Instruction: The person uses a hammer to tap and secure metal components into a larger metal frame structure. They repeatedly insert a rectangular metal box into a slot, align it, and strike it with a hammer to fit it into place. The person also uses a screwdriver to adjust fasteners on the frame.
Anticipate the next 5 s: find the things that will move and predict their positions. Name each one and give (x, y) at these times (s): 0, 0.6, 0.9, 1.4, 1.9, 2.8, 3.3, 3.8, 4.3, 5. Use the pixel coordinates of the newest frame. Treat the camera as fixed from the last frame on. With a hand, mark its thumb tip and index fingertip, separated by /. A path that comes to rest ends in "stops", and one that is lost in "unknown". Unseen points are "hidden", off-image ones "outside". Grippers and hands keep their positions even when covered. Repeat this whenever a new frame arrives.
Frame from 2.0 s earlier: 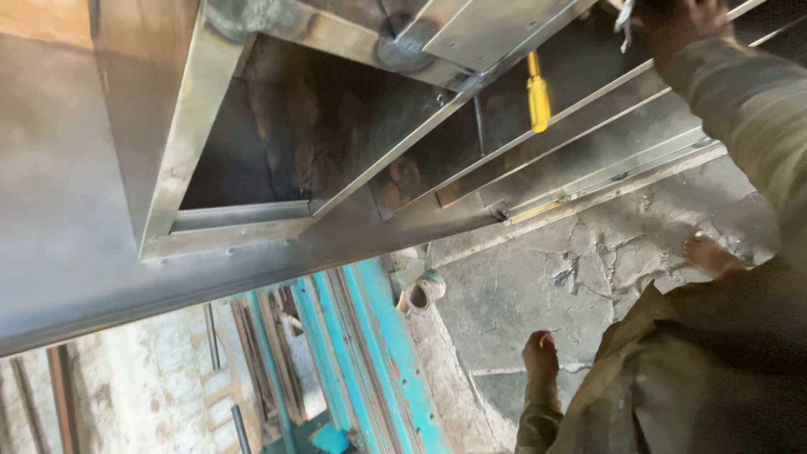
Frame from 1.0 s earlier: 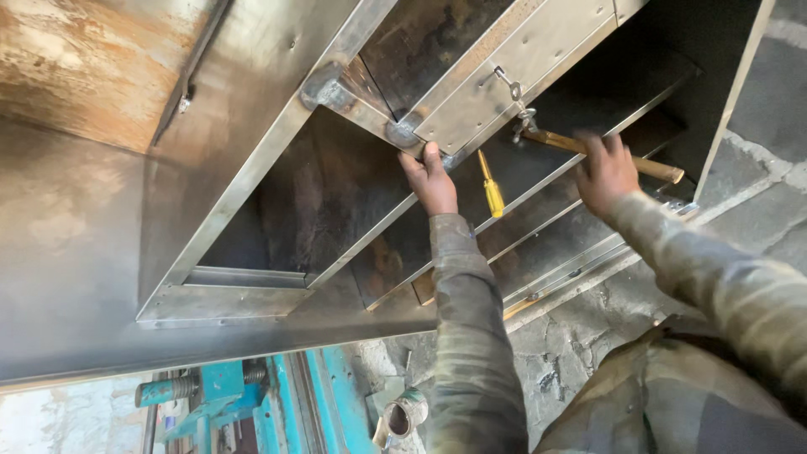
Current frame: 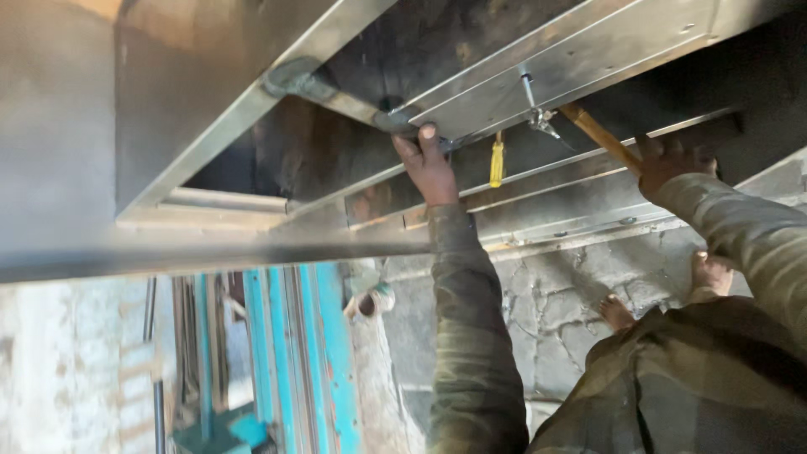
wooden-handled ball-peen hammer: (614, 145) (616, 135) (679, 205) (703, 292) (717, 211) (652, 137) (603, 255) (623, 291) (597, 209) (623, 165)
rectangular metal drawer: (555, 73) (555, 73) (555, 73) (555, 73) (555, 73) (577, 160) (598, 187) (607, 196) (603, 177) (562, 153)
bunch of keys: (535, 108) (535, 108) (535, 108) (535, 108) (528, 115) (571, 282) (586, 307) (602, 332) (617, 356) (566, 251)
left hand: (427, 128)/(407, 115) (442, 129)/(410, 114) (449, 133)/(408, 113) (446, 135)/(403, 119) (482, 140)/(501, 118) (578, 297)/(589, 315) (596, 344)/(614, 337) (599, 350)/(609, 346) (593, 332)/(613, 337) (560, 240)/(581, 262)
right hand: (643, 177)/(645, 134) (635, 171)/(640, 129) (690, 248)/(695, 224) (685, 319)/(693, 284) (718, 261)/(707, 225) (687, 189)/(674, 147) (659, 281)/(634, 246) (668, 323)/(629, 288) (650, 282)/(614, 250) (655, 207)/(629, 134)

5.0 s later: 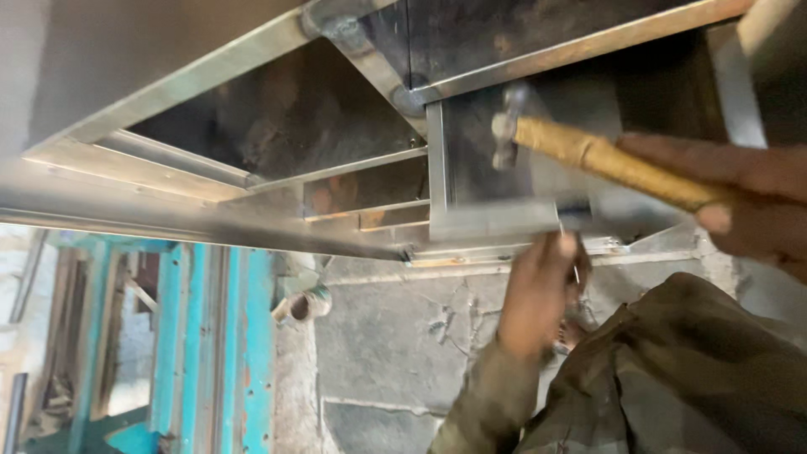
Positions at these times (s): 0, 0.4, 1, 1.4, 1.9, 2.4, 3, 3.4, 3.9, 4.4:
wooden-handled ball-peen hammer: (643, 174) (705, 210) (717, 254) (706, 338) (743, 420) (710, 378) (677, 271) (740, 239) (667, 233) (576, 253)
rectangular metal drawer: (580, 158) (588, 68) (558, 67) (559, 72) (547, 83) (547, 65) (575, 74) (574, 63) (555, 72) (555, 72)
bunch of keys: (570, 252) (561, 219) (550, 174) (542, 146) (536, 158) (530, 129) (544, 161) (552, 144) (556, 134) (556, 125)
left hand: (566, 241)/(581, 265) (546, 84)/(562, 87) (533, 76)/(553, 91) (534, 80)/(549, 95) (520, 83)/(531, 102) (529, 69)/(538, 84) (560, 92)/(566, 109) (561, 86)/(553, 108) (555, 108)/(564, 109) (413, 129)/(381, 114)
right hand: (661, 218)/(640, 150) (736, 270)/(716, 199) (750, 324)/(742, 248) (726, 386)/(712, 318) outside/(738, 389) (714, 403)/(724, 346) (658, 287)/(689, 251) (719, 241)/(791, 192) (650, 245)/(705, 198) (560, 267)/(587, 231)

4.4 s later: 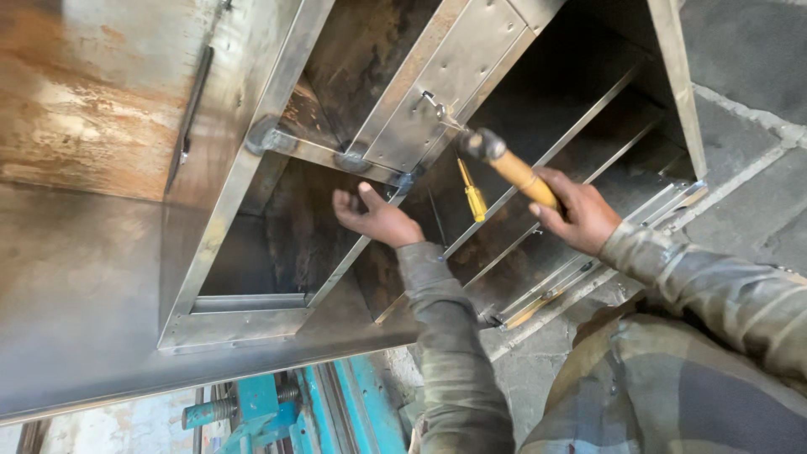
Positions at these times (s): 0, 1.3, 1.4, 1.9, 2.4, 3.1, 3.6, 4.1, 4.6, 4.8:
wooden-handled ball-peen hammer: (540, 193) (515, 242) (515, 243) (519, 186) (565, 178) (551, 176) stops
yellow-handled screwdriver: (470, 190) (470, 190) (470, 190) (470, 190) (470, 190) (468, 191) (585, 198) (655, 243) (652, 220) (650, 214)
rectangular metal drawer: (448, 86) (448, 86) (448, 86) (448, 86) (448, 86) (448, 86) (448, 86) (448, 86) (445, 95) (454, 109)
bunch of keys: (441, 113) (441, 113) (441, 113) (441, 113) (441, 113) (441, 113) (441, 113) (439, 120) (447, 124) (470, 157)
left hand: (366, 184)/(343, 188) (374, 159)/(361, 150) (375, 159)/(361, 149) (374, 159)/(359, 152) (392, 198)/(371, 192) (485, 202)/(471, 195) (624, 258)/(598, 228) (438, 109)/(418, 120) (440, 118)/(433, 131) (465, 135)/(451, 144)
right hand: (533, 211)/(532, 170) (514, 259)/(512, 234) (512, 258)/(511, 233) (535, 202)/(522, 175) (527, 178)/(508, 158) (529, 234)/(522, 199) (596, 234)/(589, 231) (684, 269)/(671, 253) (674, 243)/(667, 230) (661, 235)/(660, 226)

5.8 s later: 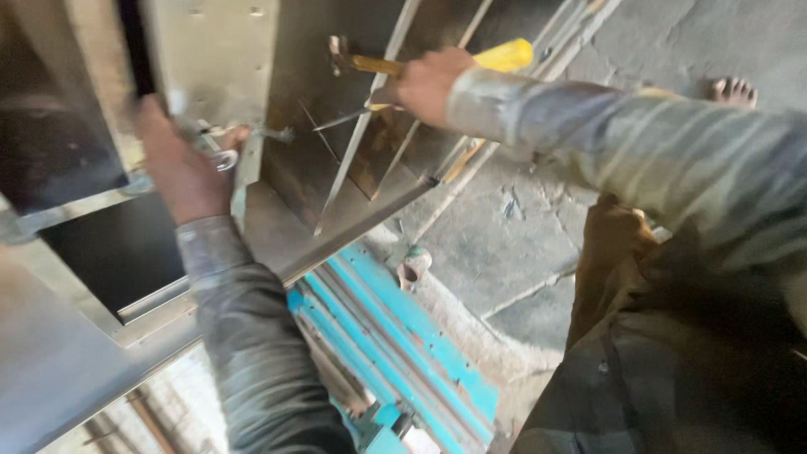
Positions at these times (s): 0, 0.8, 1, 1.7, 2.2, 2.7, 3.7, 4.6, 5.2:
yellow-handled screwdriver: (422, 88) (392, 28) (383, 24) (336, 27) (297, 50) (312, 39) (477, 186) (365, 211) (391, 277)
rectangular metal drawer: (214, 69) (160, 105) (151, 125) (136, 150) (116, 185) (159, 156) (222, 105) (169, 80) (168, 118)
left hand: (249, 137)/(146, 98) (237, 217)/(132, 180) (231, 228)/(128, 193) (233, 232)/(137, 204) (200, 248)/(111, 233) (233, 217)/(120, 198) (242, 137)/(189, 116) (182, 142)/(114, 134) (451, 256)/(454, 248)
right hand: (410, 107)/(385, 103) (357, 95)/(359, 94) (353, 94)/(351, 95) (318, 96)/(316, 94) (249, 84)/(231, 93) (264, 72)/(244, 77) (476, 160)/(443, 150) (406, 157)/(396, 137) (359, 194)/(333, 148)

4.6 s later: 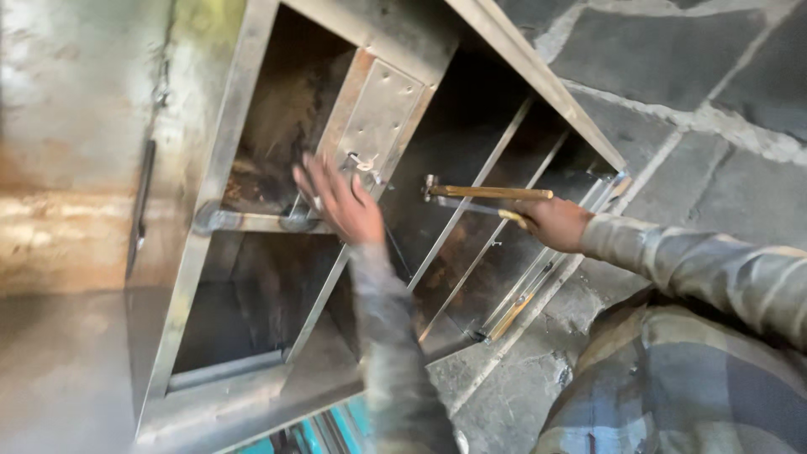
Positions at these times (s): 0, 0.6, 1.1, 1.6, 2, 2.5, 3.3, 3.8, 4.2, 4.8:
yellow-handled screwdriver: (512, 216) (519, 329) (435, 276) (417, 235) (418, 231) (419, 238) stops
rectangular metal drawer: (372, 132) (358, 157) (358, 157) (365, 150) (362, 148) stops
left hand: (356, 177)/(324, 157) (548, 343)/(547, 341) (459, 298)/(437, 281) (441, 255)/(420, 233) (438, 247)/(430, 230) (428, 270)/(411, 265) (499, 321)/(499, 317) (500, 315)/(501, 313) (503, 313)/(505, 311) (521, 327)/(524, 324)
right hand: (515, 223)/(506, 209) (467, 255)/(450, 215) (374, 150)/(380, 176) (365, 174)/(383, 180) (363, 173)/(378, 177) (367, 168)/(379, 197) (365, 167)/(384, 185) (369, 163)/(375, 185) (371, 174)/(382, 174) (358, 163)/(375, 185)

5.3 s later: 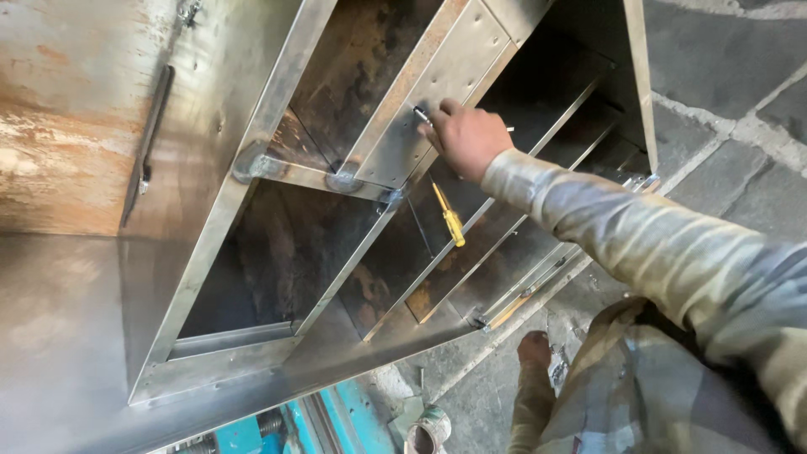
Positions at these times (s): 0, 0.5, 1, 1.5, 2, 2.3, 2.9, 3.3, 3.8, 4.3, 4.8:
rectangular metal drawer: (431, 95) (458, 128) (525, 241) (738, 295) outside outside outside hidden hidden outside outside
bunch of keys: (427, 121) (473, 159) (668, 372) outside outside outside outside hidden outside hidden hidden
left hand: (545, 329)/(548, 325) (406, 270)/(422, 263) (433, 261)/(442, 253) (590, 266)/(590, 270) outside outside outside unknown
right hand: (425, 131)/(440, 121) (478, 167)/(483, 177) (676, 400)/(672, 383) outside outside outside outside outside outside outside outside

